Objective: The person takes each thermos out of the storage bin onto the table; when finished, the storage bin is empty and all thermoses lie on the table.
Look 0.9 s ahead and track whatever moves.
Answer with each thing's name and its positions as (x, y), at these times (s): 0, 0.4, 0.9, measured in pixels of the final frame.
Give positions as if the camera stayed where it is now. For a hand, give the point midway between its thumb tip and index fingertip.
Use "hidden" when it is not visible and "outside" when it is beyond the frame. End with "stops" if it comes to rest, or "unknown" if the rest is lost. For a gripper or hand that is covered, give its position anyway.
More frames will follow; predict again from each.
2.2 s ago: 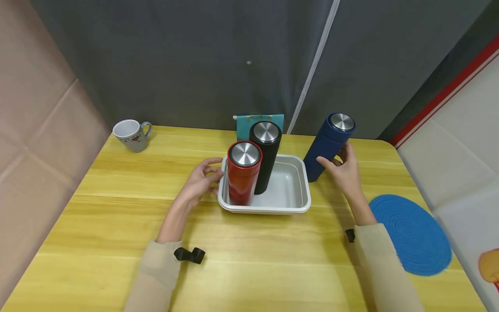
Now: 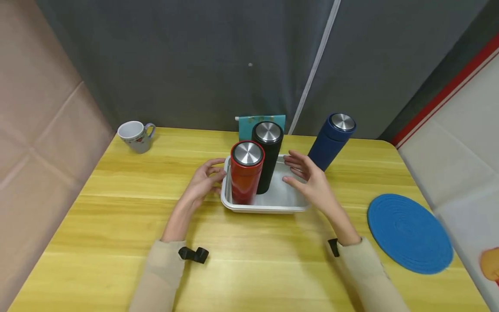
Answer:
right hand: (287, 165) (275, 160) (268, 157)

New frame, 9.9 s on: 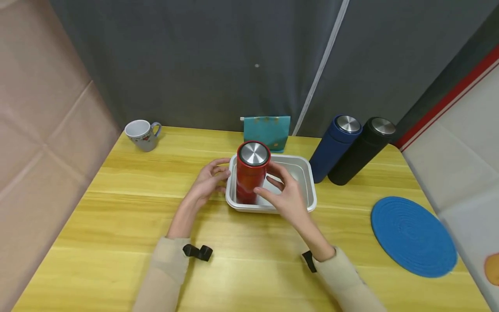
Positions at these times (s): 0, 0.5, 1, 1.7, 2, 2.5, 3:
red thermos: (251, 172) (251, 172) (251, 172) (265, 167) (271, 163) (285, 158) (299, 154)
right hand: (260, 175) (252, 175) (252, 174) (266, 165) (272, 160) (287, 155) (301, 151)

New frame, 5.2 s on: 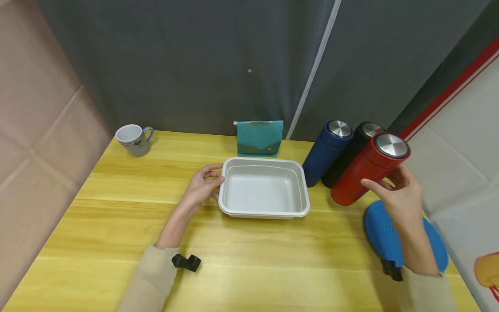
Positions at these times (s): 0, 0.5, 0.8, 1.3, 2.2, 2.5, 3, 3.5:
red thermos: (370, 170) (383, 170) (387, 170) (388, 166) (384, 161) stops
right hand: (376, 168) (390, 169) (394, 168) (394, 164) (392, 157) stops

